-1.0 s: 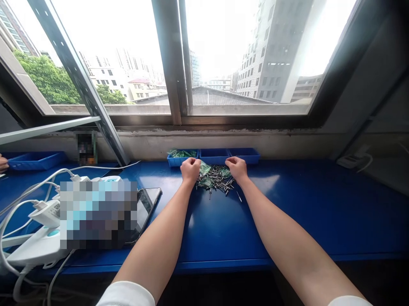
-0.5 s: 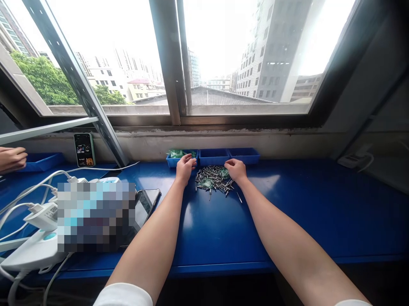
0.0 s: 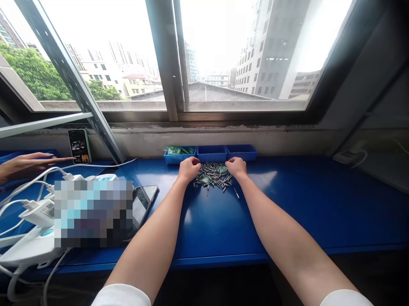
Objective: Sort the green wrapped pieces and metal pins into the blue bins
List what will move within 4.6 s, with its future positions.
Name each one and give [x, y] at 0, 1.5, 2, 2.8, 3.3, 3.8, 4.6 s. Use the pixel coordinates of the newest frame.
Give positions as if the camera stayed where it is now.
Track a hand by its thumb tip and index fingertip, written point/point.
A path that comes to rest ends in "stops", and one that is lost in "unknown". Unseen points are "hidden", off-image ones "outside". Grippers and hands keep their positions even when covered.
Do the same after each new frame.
green wrapped piece: [222, 169] [209, 163] [200, 169] hidden hidden hidden hidden
green wrapped piece: [205, 180] [205, 180] [205, 180] [205, 180] [205, 180] [208, 174] [209, 162]
left hand: [200, 164]/[200, 163] [211, 165]/[212, 161] [195, 159]/[196, 163] [198, 165]/[197, 164] [204, 185]/[206, 177] [208, 175]/[207, 173] [211, 165]/[208, 162]
right hand: [227, 163]/[227, 164] [212, 164]/[211, 161] [218, 158]/[218, 156] [223, 163]/[223, 162] [221, 165]/[221, 165] [220, 164]/[221, 165] [213, 163]/[214, 162]

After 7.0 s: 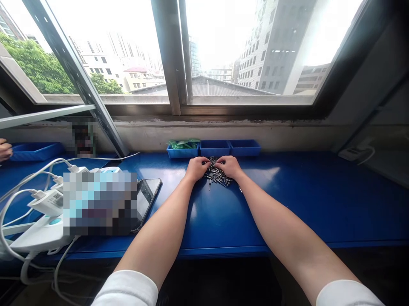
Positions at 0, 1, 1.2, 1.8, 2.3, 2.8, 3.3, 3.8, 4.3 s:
right hand: [215, 164]/[216, 164] [216, 157]/[215, 156] [222, 150]/[220, 151] [234, 144]/[237, 140] [215, 163]/[218, 161] [216, 163]/[215, 163] [219, 157]/[218, 158] [215, 160]/[214, 158] [221, 154]/[219, 155]

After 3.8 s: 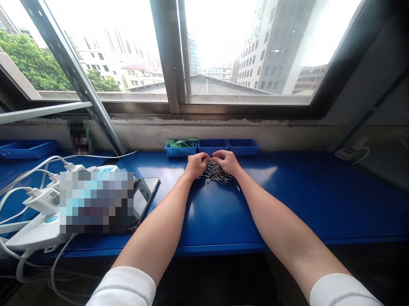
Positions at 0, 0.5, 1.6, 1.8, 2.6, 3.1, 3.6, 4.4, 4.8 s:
metal pin: hidden hidden hidden hidden [211, 158] [223, 145] hidden hidden hidden
left hand: [209, 159]/[211, 159] [206, 156]/[208, 154] [204, 164]/[204, 165] [204, 163]/[204, 165] [208, 159]/[210, 160] [203, 155]/[202, 152] [197, 158]/[197, 155] [209, 162]/[211, 159] [211, 161]/[213, 159]
right hand: [213, 159]/[212, 157] [219, 153]/[217, 154] [221, 157]/[218, 156] [221, 157]/[217, 156] [215, 157]/[213, 157] [227, 148]/[226, 146] [229, 151]/[230, 145] [214, 162]/[213, 162] [212, 159]/[211, 157]

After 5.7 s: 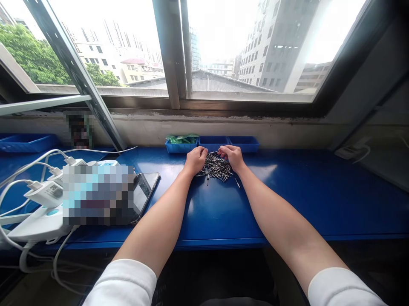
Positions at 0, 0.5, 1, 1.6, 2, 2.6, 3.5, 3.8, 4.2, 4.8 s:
metal pin: hidden hidden hidden hidden [212, 154] [216, 147] hidden hidden hidden hidden
left hand: [206, 150]/[207, 153] [202, 154]/[200, 152] [204, 157]/[202, 159] [207, 154]/[206, 152] [212, 154]/[212, 159] [208, 153]/[207, 152] [209, 160]/[207, 157] [209, 160]/[207, 157] [213, 158]/[215, 158] [211, 157]/[211, 153]
right hand: [221, 147]/[218, 151] [228, 147]/[232, 139] [213, 160]/[214, 159] [215, 150]/[214, 156] [212, 151]/[214, 158] [221, 146]/[220, 146] [213, 160]/[215, 159] [214, 157]/[215, 159] [212, 151]/[217, 162] [216, 151]/[215, 154]

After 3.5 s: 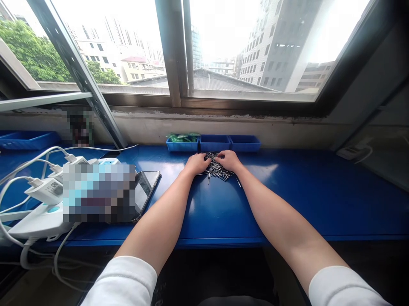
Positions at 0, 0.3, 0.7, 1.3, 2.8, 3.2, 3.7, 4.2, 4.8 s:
metal pin: hidden hidden hidden hidden hidden hidden [212, 154] [220, 143] hidden
left hand: [210, 159]/[208, 156] [210, 159]/[208, 156] [214, 157]/[216, 157] [212, 156]/[212, 152] [209, 159]/[210, 158] [210, 156]/[210, 157] [210, 151]/[209, 156] [208, 151]/[207, 154] [209, 157]/[207, 155]
right hand: [215, 159]/[216, 158] [215, 156]/[216, 158] [213, 150]/[219, 161] [217, 150]/[217, 153] [216, 157]/[213, 156] [215, 157]/[213, 155] [213, 155]/[212, 155] [223, 143]/[224, 143] [221, 152]/[222, 149]

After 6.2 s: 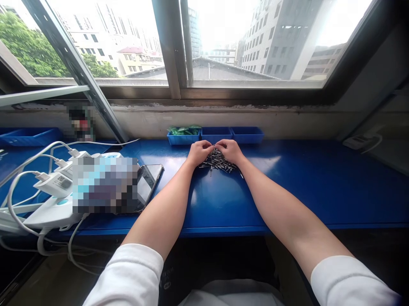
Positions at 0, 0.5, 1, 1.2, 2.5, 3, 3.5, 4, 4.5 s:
metal pin: [214, 146] [213, 143] [217, 139] [228, 131] hidden hidden hidden hidden hidden
metal pin: hidden hidden hidden hidden hidden [214, 146] [215, 146] [220, 136] hidden
left hand: [215, 147]/[214, 148] [211, 141]/[210, 144] [212, 143]/[212, 142] [209, 142]/[208, 139] [214, 153]/[213, 150] [214, 150]/[214, 144] [213, 147]/[216, 147] [209, 144]/[209, 138] [208, 148]/[208, 144]
right hand: [217, 145]/[215, 147] [215, 146]/[215, 143] [221, 139]/[221, 139] [229, 138]/[230, 132] [219, 153]/[216, 150] [217, 146]/[217, 150] [218, 139]/[220, 151] [225, 137]/[223, 138] [230, 144]/[235, 133]

